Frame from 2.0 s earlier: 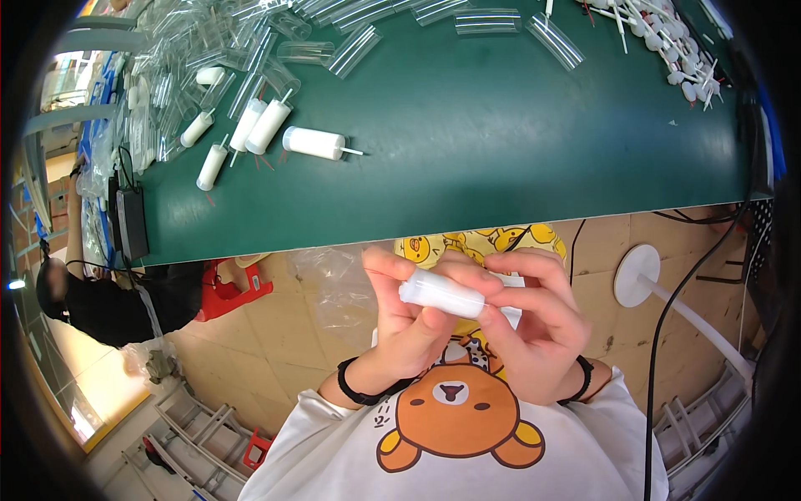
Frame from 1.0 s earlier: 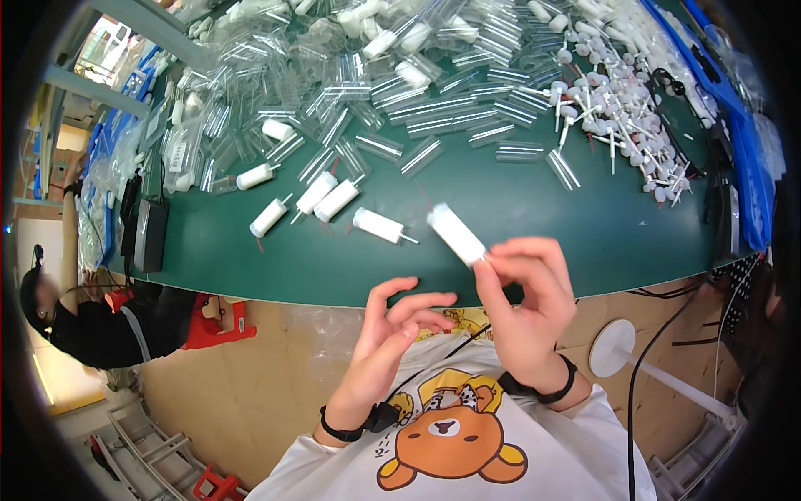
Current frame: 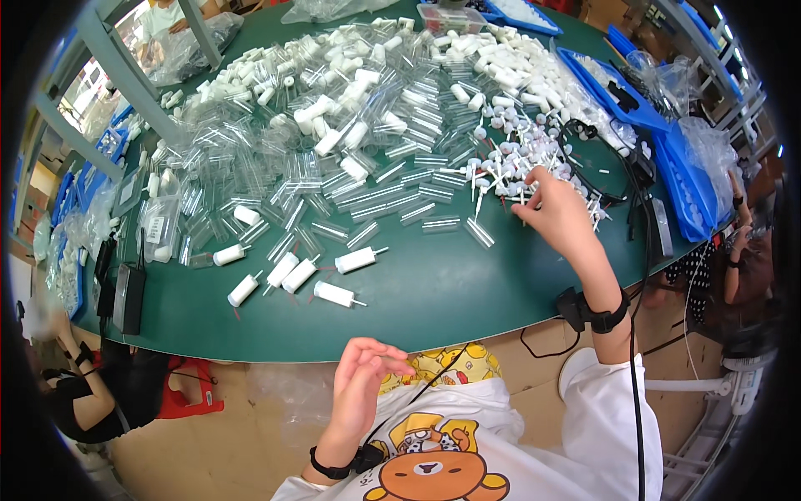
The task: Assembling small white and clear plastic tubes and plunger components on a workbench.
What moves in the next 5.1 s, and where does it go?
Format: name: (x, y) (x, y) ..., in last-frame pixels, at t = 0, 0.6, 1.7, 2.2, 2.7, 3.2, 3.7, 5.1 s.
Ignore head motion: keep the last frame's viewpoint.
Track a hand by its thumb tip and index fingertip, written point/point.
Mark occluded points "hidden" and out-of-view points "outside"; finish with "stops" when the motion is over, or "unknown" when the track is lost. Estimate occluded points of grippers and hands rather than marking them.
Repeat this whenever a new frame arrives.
white plunger with red wires: hidden (556, 176) (503, 96) (497, 157) (467, 312) (472, 316) (443, 338) (447, 326)
white foam cylinder: hidden hidden hidden (508, 83) (434, 296) (426, 334) (430, 327) (445, 346)
left hand: (375, 357)/(383, 351) (382, 355)/(390, 344) (382, 351)/(394, 347) (385, 353)/(396, 347) (412, 322)/(419, 284) (426, 339)/(422, 304) (435, 339)/(430, 309) (447, 349)/(446, 325)
right hand: (523, 209)/(533, 188) (555, 190)/(550, 176) (492, 101)/(492, 101) (507, 85)/(508, 85) (480, 313)/(460, 309) (472, 334)/(458, 327) (438, 357)/(434, 343) (452, 332)/(442, 312)

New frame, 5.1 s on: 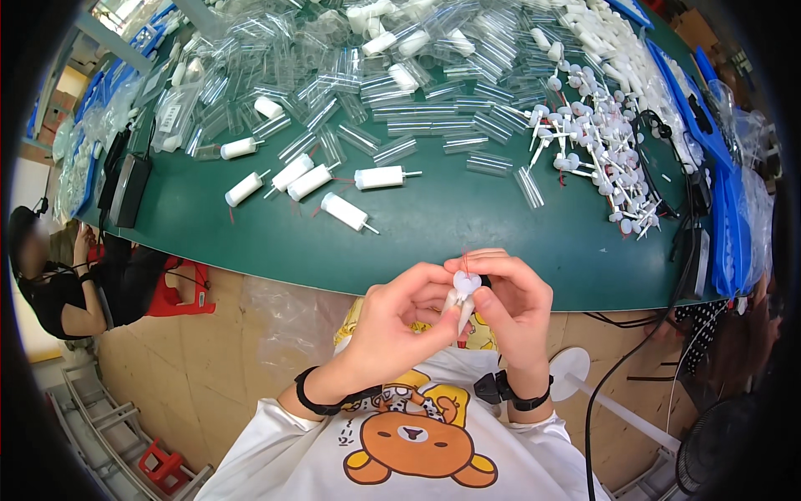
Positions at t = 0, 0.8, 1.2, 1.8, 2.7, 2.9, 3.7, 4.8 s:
white plunger with red wires: (466, 286) (472, 293) (482, 297) (501, 289) (524, 223) (518, 270) (535, 336) (495, 333)
white foam cylinder: (457, 308) (454, 306) (461, 308) (476, 292) (529, 232) (527, 245) (503, 338) (472, 327)
clear plastic tube: (528, 188) (528, 188) (528, 188) (528, 188) (526, 182) (494, 213) (454, 311) (456, 322)
left hand: (457, 312)/(464, 284) (464, 319)/(446, 291) (464, 322)/(452, 302) (448, 295)/(425, 240) (429, 270)/(431, 246) (432, 264)/(438, 240) (455, 323)/(459, 279) (458, 345)/(446, 316)
right hand: (470, 294)/(465, 267) (471, 308)/(480, 275) (460, 331)/(457, 285) (473, 303)/(476, 278) (511, 235)/(521, 218) (494, 280)/(502, 261) (495, 375)/(506, 328) (452, 343)/(471, 317)

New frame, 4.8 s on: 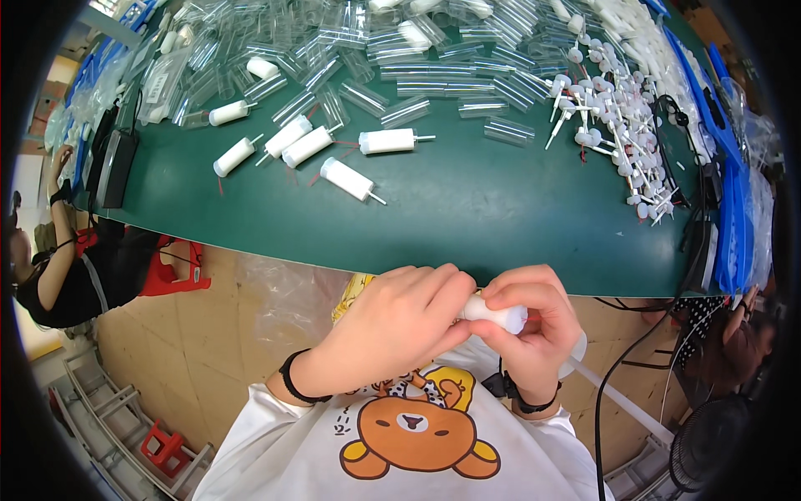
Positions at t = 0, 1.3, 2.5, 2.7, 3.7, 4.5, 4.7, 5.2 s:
white plunger with red wires: (514, 319) (469, 288) (445, 293) (448, 292) (428, 302) (434, 303) stops
white foam cylinder: (488, 312) (458, 309) (442, 301) (445, 300) (424, 315) (433, 308) (432, 311) (431, 315)
clear plastic tube: (476, 308) (458, 311) (444, 302) (447, 301) (429, 312) (440, 299) stops
left hand: (471, 329)/(460, 299) (447, 286)/(488, 272) (438, 306)/(468, 287) (443, 306)/(473, 286) (435, 313)/(448, 321) (445, 305)/(444, 316) (449, 307)/(432, 332) (444, 316)/(446, 322)
right hand: (466, 329)/(489, 301) (484, 300)/(482, 277) (460, 317)/(461, 295) (461, 316)/(466, 295) (466, 356)/(470, 309) (413, 330)/(414, 299) stops

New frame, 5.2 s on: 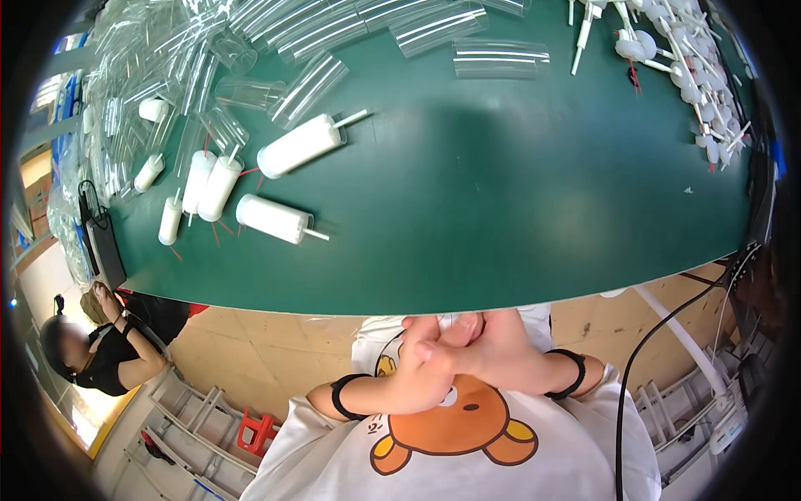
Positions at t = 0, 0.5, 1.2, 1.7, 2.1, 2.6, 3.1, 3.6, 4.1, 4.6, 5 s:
white plunger with red wires: (447, 304) (446, 304) (431, 308) (438, 314) (434, 307) (437, 314) (439, 312) (429, 307) (432, 313) (427, 340) (429, 321)
white foam cylinder: (447, 321) (446, 324) (435, 329) (450, 321) (435, 317) (439, 319) (439, 334) (430, 322) (435, 321) (437, 364) (431, 342)
clear plastic tube: (447, 321) (446, 324) (435, 329) (450, 321) (435, 317) (439, 319) (439, 334) (430, 322) (435, 321) (437, 364) (431, 342)
left hand: (463, 319)/(468, 319) (466, 329)/(471, 323) (420, 332)/(459, 325) (450, 328)/(467, 319) (439, 332)/(452, 331) (441, 325)/(453, 331) (455, 340)/(473, 324) (443, 329)/(447, 333) (450, 325)/(461, 325) (419, 377)/(458, 343) (426, 353)/(456, 326)
right hand: (426, 348)/(424, 303) (425, 369)/(424, 298) (409, 366)/(409, 306) (430, 347)/(419, 296) (412, 347)/(409, 306) (408, 343)/(411, 308) (417, 378)/(412, 307) (400, 367)/(407, 306) (412, 362)/(422, 304) (414, 406)/(419, 331) (402, 385)/(410, 318)

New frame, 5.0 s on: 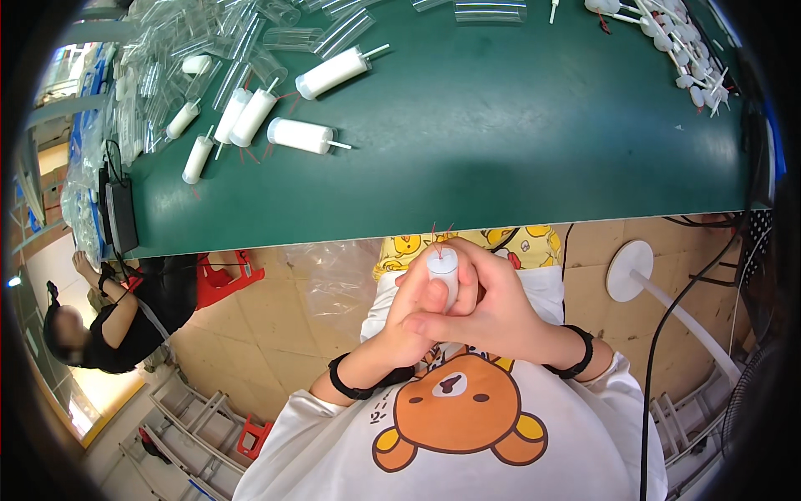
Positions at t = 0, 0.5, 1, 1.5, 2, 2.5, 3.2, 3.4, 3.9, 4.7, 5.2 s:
white plunger with red wires: (442, 261) (439, 249) (447, 252) (441, 257) (441, 255) (441, 253) (411, 343) (407, 361) (392, 342) (332, 95) (344, 85)
white foam cylinder: (444, 283) (445, 271) (458, 265) (448, 269) (453, 275) (442, 271) (420, 370) (435, 379) (435, 349) (358, 102) (366, 99)
clear plastic tube: (444, 283) (445, 271) (458, 265) (448, 269) (453, 275) (442, 271) (420, 370) (435, 379) (435, 349) (358, 102) (366, 99)
left hand: (440, 287)/(470, 273) (443, 265)/(471, 264) (446, 269)/(473, 272) (444, 276)/(465, 283) (434, 275)/(453, 289) (448, 292)/(464, 268) (373, 359)/(472, 345) (384, 389)/(444, 327) (404, 369)/(401, 310) (399, 261)/(315, 187) (391, 242)/(348, 180)
right hand: (412, 330)/(423, 262) (417, 305)/(421, 260) (433, 301)/(425, 250) (422, 303)/(416, 257) (423, 297)/(421, 278) (417, 319)/(419, 260) (456, 380)/(486, 341) (481, 377)/(503, 375) (482, 347)/(491, 344) (425, 159)/(425, 113) (639, 44)/(650, 34)

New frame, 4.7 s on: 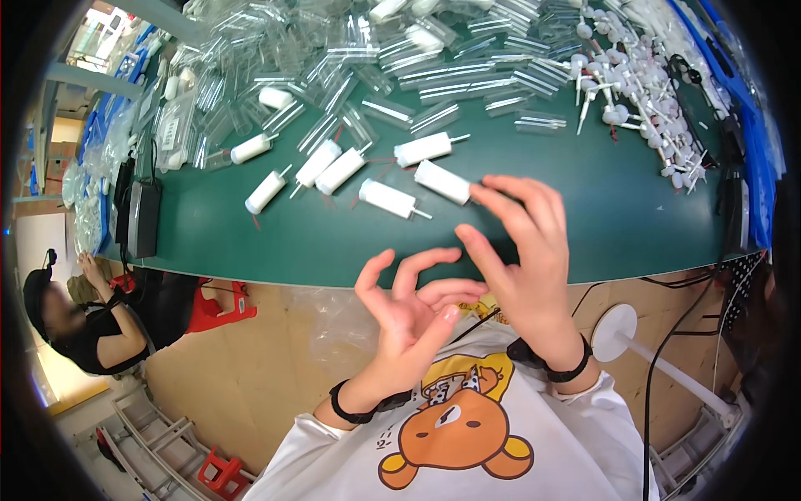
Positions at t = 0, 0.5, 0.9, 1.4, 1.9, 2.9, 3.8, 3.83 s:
white plunger with red wires: hidden hidden hidden hidden (661, 101) hidden (582, 267) (599, 268)
white foam cylinder: hidden hidden hidden hidden hidden outside (489, 281) (489, 279)
left hand: (454, 309)/(399, 245) (445, 295)/(419, 242) (441, 296)/(421, 246) (441, 297)/(423, 246) (442, 297)/(430, 248) (448, 293)/(437, 247) (484, 288)/(493, 250) (482, 280)/(490, 245)
right hand: (482, 234)/(492, 201) (637, 150)/(646, 140) (617, 128)/(630, 121) (612, 138)/(629, 121) (662, 105)/(664, 92) outside (582, 298)/(564, 281) (589, 291)/(575, 267)

